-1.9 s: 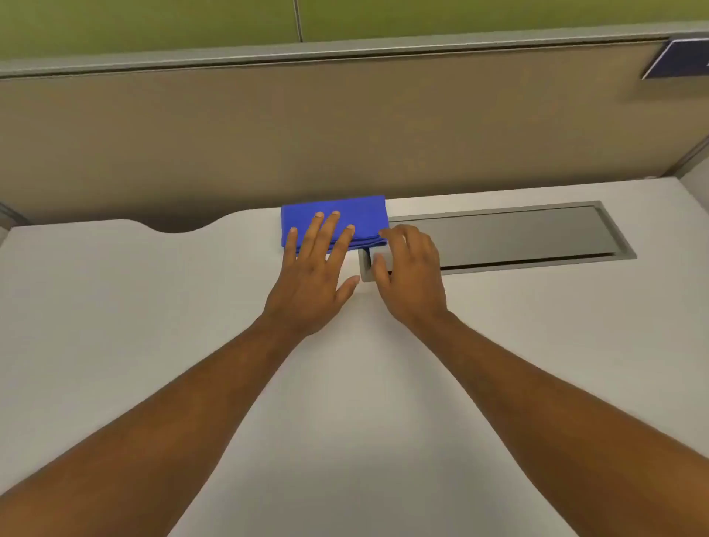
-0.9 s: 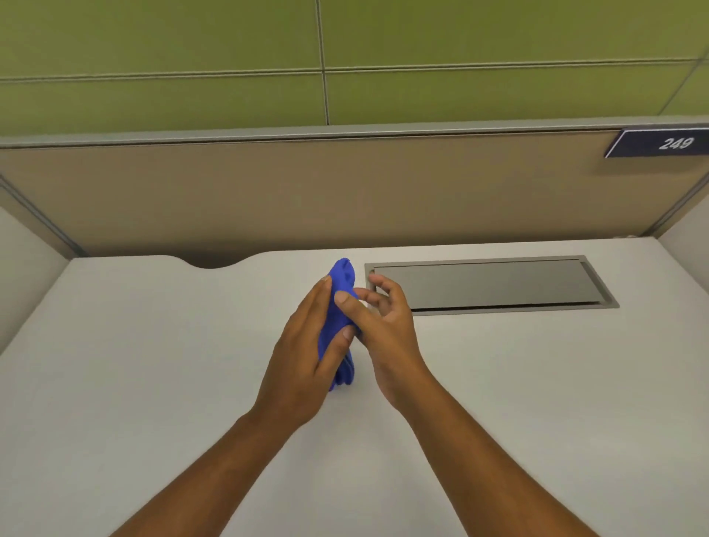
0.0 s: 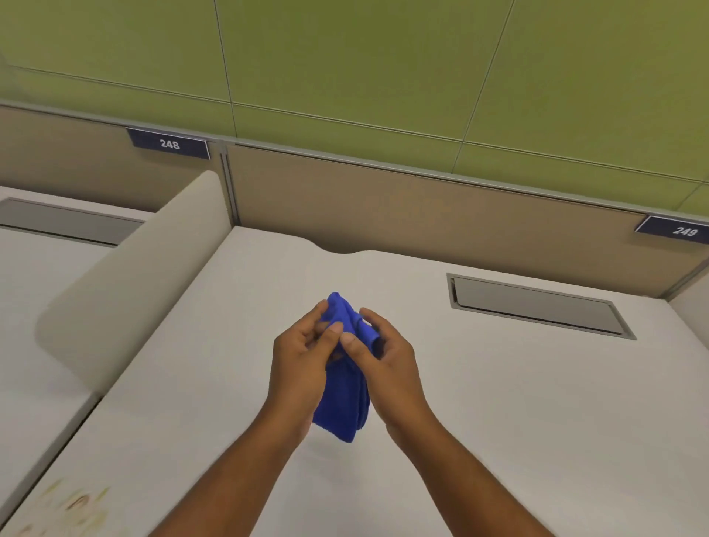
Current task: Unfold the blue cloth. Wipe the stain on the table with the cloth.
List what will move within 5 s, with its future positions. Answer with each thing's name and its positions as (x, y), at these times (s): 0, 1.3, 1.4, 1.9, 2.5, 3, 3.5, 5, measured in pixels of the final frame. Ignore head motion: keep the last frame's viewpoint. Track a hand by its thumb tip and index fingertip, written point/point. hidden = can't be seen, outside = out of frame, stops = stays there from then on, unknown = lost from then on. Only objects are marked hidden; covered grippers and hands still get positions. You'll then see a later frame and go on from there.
blue cloth: (345, 371) (229, 332) (217, 341) (188, 441) (195, 471) (183, 467) (156, 527) (54, 517)
left hand: (334, 324)/(330, 301) (164, 311)/(179, 305) (157, 342)/(170, 335) (122, 499)/(140, 490) outside outside outside outside
right hand: (346, 329)/(355, 309) (280, 313)/(268, 307) (269, 343)/(259, 334) (220, 496)/(208, 497) outside/(117, 479) (119, 530)/(124, 448) outside outside

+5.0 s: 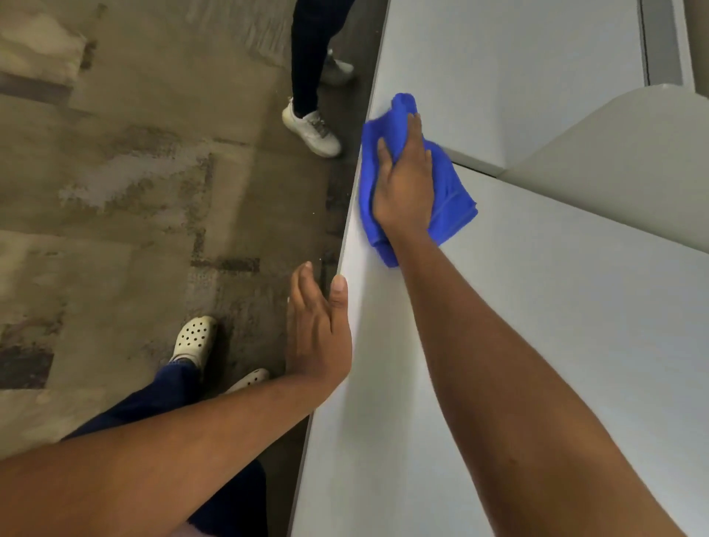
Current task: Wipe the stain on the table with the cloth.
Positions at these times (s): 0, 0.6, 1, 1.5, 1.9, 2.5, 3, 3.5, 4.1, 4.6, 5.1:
blue cloth: (412, 183) (470, 203) (466, 261) (469, 263) (471, 241) (470, 240) (467, 239) (437, 262) (373, 251) (388, 184) (367, 233)
left hand: (336, 280)/(306, 258) (348, 277)/(314, 259) (346, 280)/(311, 261) (344, 281)/(312, 259) (345, 280)/(313, 258) (345, 282)/(313, 260) (344, 282)/(312, 260) (343, 324)/(309, 288) (344, 329)/(313, 290) (345, 329)/(310, 290) (348, 329)/(323, 296)
right hand: (385, 144)/(417, 120) (438, 175)/(455, 149) (430, 240)/(445, 202) (437, 247)/(442, 203) (441, 218)/(450, 181) (434, 219)/(451, 180) (425, 227)/(442, 175) (394, 264)/(403, 211) (327, 249)/(326, 208) (347, 179)/(366, 138) (348, 293)/(333, 267)

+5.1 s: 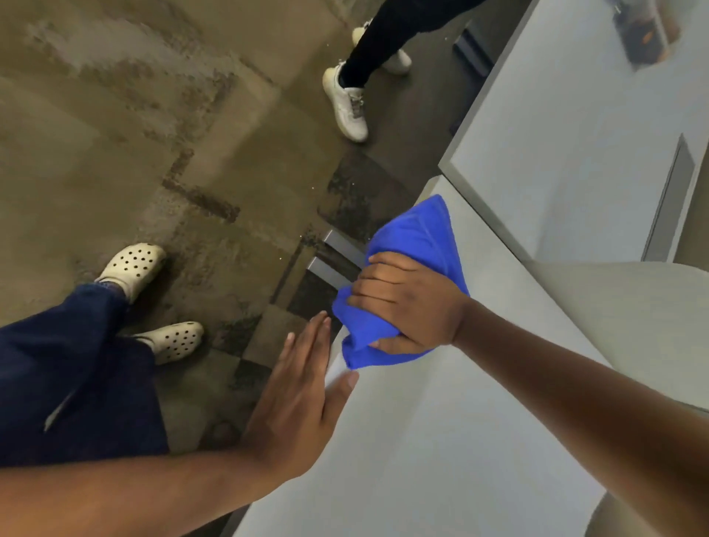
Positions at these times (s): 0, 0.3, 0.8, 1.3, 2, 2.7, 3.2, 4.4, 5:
blue cloth: (403, 277) (433, 214) (442, 228) (422, 253) (418, 265) (387, 315) (441, 218) (457, 256) (438, 245)
left hand: (353, 371)/(331, 319) (349, 370)/(331, 314) (351, 372)/(331, 313) (345, 386)/(360, 330) (368, 418)/(378, 347) (345, 473)/(383, 408) (344, 472)/(379, 413) (345, 474)/(383, 419) (343, 467)/(379, 419)
right hand: (364, 332)/(351, 290) (391, 225)/(407, 219) (421, 197)/(432, 181) (387, 245)/(409, 199) (370, 257)/(379, 252) (334, 334)/(342, 315) (401, 208)/(400, 203) (441, 217)/(473, 197) (400, 236)/(420, 197)

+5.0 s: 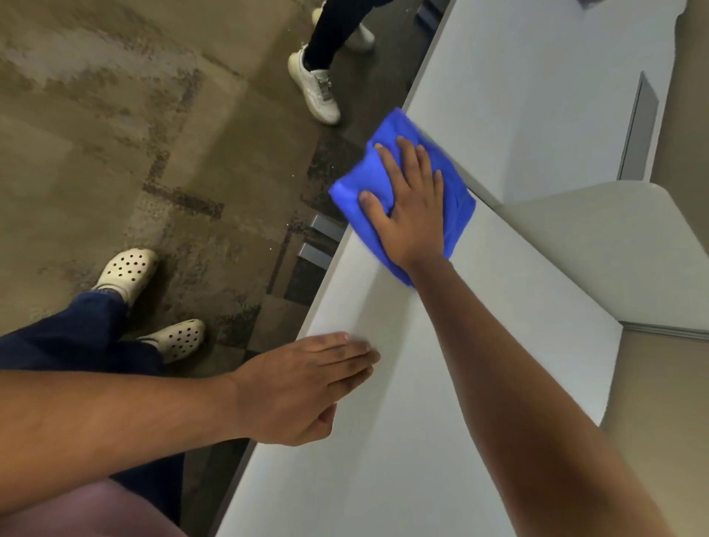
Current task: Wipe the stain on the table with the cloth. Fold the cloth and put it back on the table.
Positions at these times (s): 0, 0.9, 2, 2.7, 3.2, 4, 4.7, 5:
blue cloth: (403, 195) (403, 252) (494, 278) (470, 262) (418, 273) (469, 338) outside outside
left hand: (338, 403)/(368, 361) (325, 403)/(345, 385) (523, 212)/(540, 219) (500, 206)/(518, 212) (387, 226)/(385, 224) (486, 304)/(496, 297) (541, 532)/(569, 521) outside
right hand: (366, 190)/(382, 152) (358, 233)/(409, 203) (477, 372)/(472, 381) (514, 316)/(517, 303) (386, 338)/(395, 325) (488, 365)/(485, 369) outside outside

